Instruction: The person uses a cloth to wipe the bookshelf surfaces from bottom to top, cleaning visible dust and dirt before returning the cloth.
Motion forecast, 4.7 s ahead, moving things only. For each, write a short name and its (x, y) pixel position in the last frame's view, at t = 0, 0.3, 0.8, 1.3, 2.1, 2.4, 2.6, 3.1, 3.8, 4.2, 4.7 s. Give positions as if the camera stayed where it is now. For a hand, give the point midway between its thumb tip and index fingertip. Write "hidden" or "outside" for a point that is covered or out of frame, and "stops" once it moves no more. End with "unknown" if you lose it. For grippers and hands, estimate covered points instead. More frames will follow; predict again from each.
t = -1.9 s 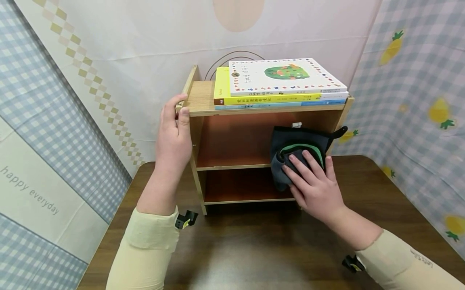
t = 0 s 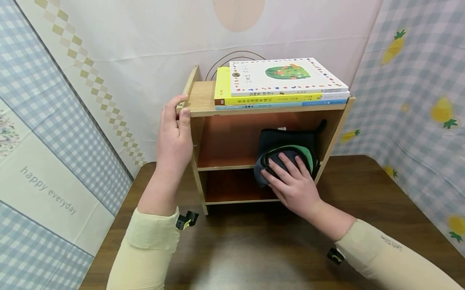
dark gray cloth with green lining: (286, 155) (282, 156) (270, 157) (264, 156) (247, 157) (238, 157) (234, 158) (225, 159) (221, 165) (223, 166) (227, 161)
right hand: (268, 177) (263, 177) (250, 179) (243, 178) (226, 180) (217, 180) (213, 180) (204, 180) (214, 162) (227, 150) (239, 137)

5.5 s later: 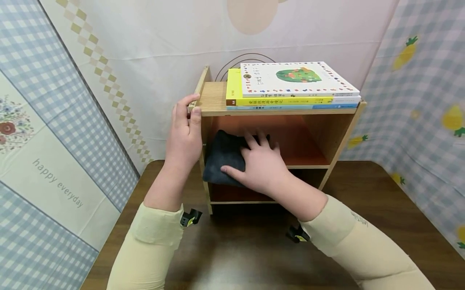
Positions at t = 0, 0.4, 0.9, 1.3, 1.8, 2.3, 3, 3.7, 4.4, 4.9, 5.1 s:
dark gray cloth with green lining: (234, 159) (233, 159) (229, 158) (227, 160) (225, 164) (216, 171) (215, 172) (216, 174) (215, 177) (213, 181) (212, 183)
right hand: (234, 159) (226, 161) (222, 165) (223, 169) (221, 176) (209, 182) (209, 184) (210, 186) (212, 189) (211, 191) (211, 193)

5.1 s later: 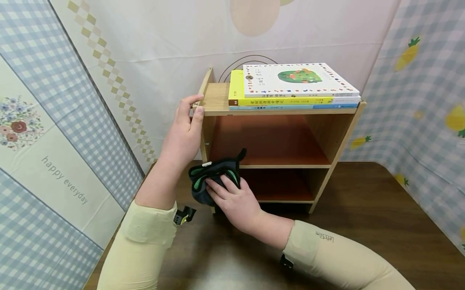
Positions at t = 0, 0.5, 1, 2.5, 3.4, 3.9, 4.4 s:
dark gray cloth with green lining: (215, 181) (215, 186) (215, 191) (231, 193) (236, 192) stops
right hand: (213, 191) (214, 198) (216, 201) (229, 200) (232, 196) (233, 202) (234, 198)

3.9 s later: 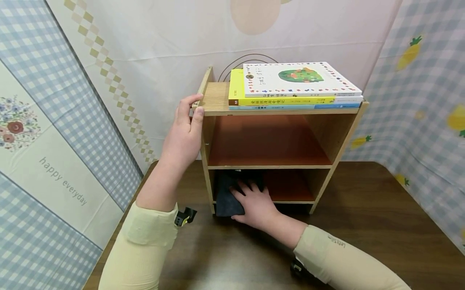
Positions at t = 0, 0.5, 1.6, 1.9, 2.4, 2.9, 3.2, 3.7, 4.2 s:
dark gray cloth with green lining: (237, 193) (236, 191) (239, 195) (243, 200) (251, 213) (261, 213) (273, 202) (294, 164) (302, 146)
right hand: (233, 202) (234, 199) (241, 202) (246, 207) (256, 224) (265, 224) (274, 213) (291, 176) (301, 157)

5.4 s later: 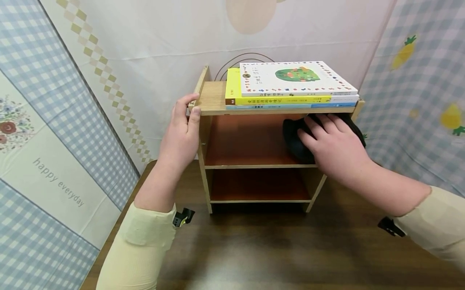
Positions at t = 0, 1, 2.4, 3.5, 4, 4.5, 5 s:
dark gray cloth with green lining: (315, 138) (307, 139) (294, 147) (277, 149) (258, 149) (237, 148) (233, 148)
right hand: (308, 136) (297, 143) (280, 157) (262, 156) (242, 156) (221, 155) (213, 156)

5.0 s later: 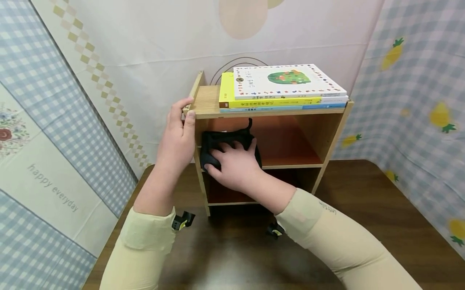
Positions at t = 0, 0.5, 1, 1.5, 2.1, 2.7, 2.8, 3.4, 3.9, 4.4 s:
dark gray cloth with green lining: (228, 150) (226, 149) (225, 148) (225, 148) (225, 150) (222, 149) (221, 148) (218, 145) (218, 135) (213, 132)
left hand: (195, 104) (196, 104) (191, 126) (200, 160) (205, 167) stops
right hand: (209, 158) (208, 158) (213, 155) (213, 158) (215, 154) (218, 157) (218, 157) (222, 153) (223, 137) (217, 130)

